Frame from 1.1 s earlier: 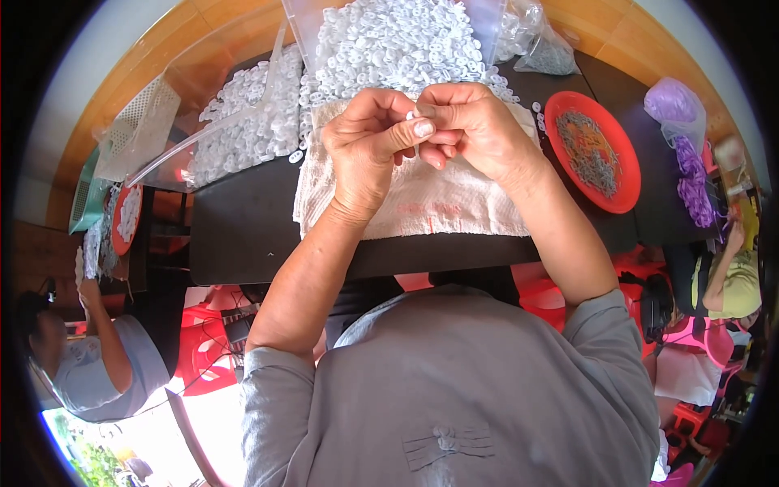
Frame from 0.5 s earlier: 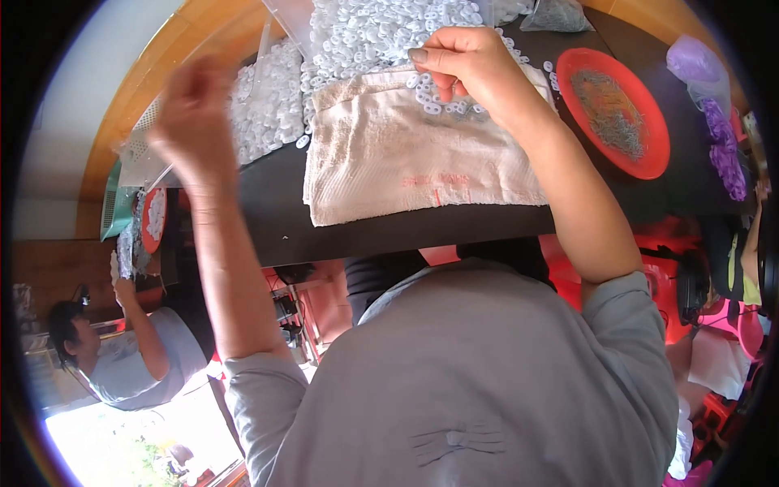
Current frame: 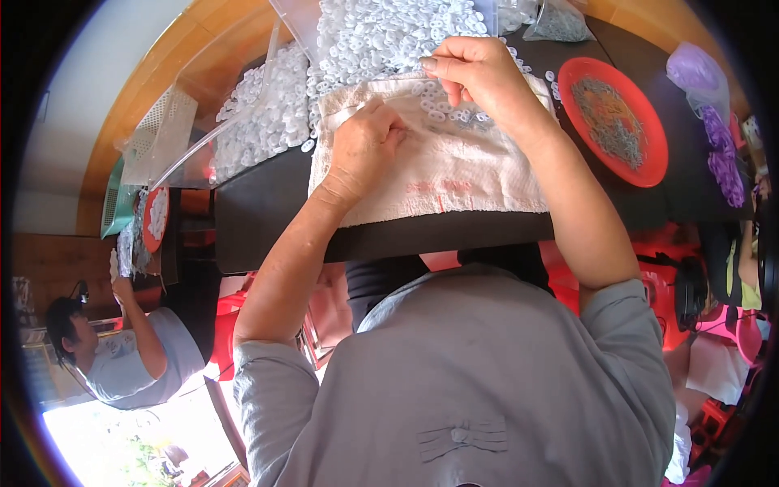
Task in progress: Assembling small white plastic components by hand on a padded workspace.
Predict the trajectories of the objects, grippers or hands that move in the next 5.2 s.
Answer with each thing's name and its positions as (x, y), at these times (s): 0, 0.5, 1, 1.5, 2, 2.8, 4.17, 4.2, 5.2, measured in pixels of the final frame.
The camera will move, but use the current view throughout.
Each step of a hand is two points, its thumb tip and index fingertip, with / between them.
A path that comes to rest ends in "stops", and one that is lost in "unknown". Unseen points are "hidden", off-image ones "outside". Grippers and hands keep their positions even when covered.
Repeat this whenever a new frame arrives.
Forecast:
left hand: (401, 133)/(397, 130) (404, 106)/(404, 114) (418, 79)/(420, 89) (426, 94)/(417, 92) (399, 92)/(404, 97) (397, 101)/(400, 104) (394, 93)/(400, 101) (393, 93)/(400, 102) (388, 96)/(391, 104)
right hand: (424, 63)/(441, 83) (415, 91)/(405, 87) (430, 66)/(432, 66) (438, 57)/(436, 61) (420, 83)/(421, 89) (416, 96)/(414, 97) (420, 89)/(415, 84) (420, 90)/(415, 85) (440, 75)/(437, 74)

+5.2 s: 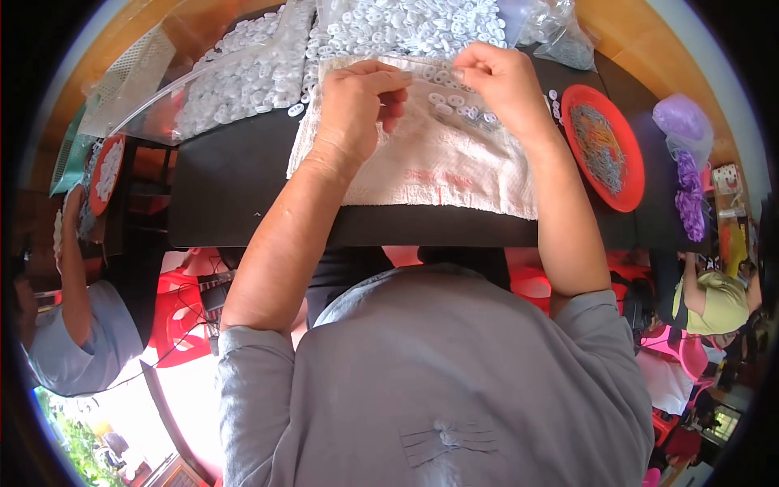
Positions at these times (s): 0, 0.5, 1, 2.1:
left hand: (404, 76)/(404, 84) (391, 100)/(387, 99) (385, 90)/(380, 87) (413, 77)/(410, 85)
right hand: (460, 69)/(456, 67) (445, 105)/(449, 101) (433, 108)/(428, 109) (445, 69)/(439, 71)

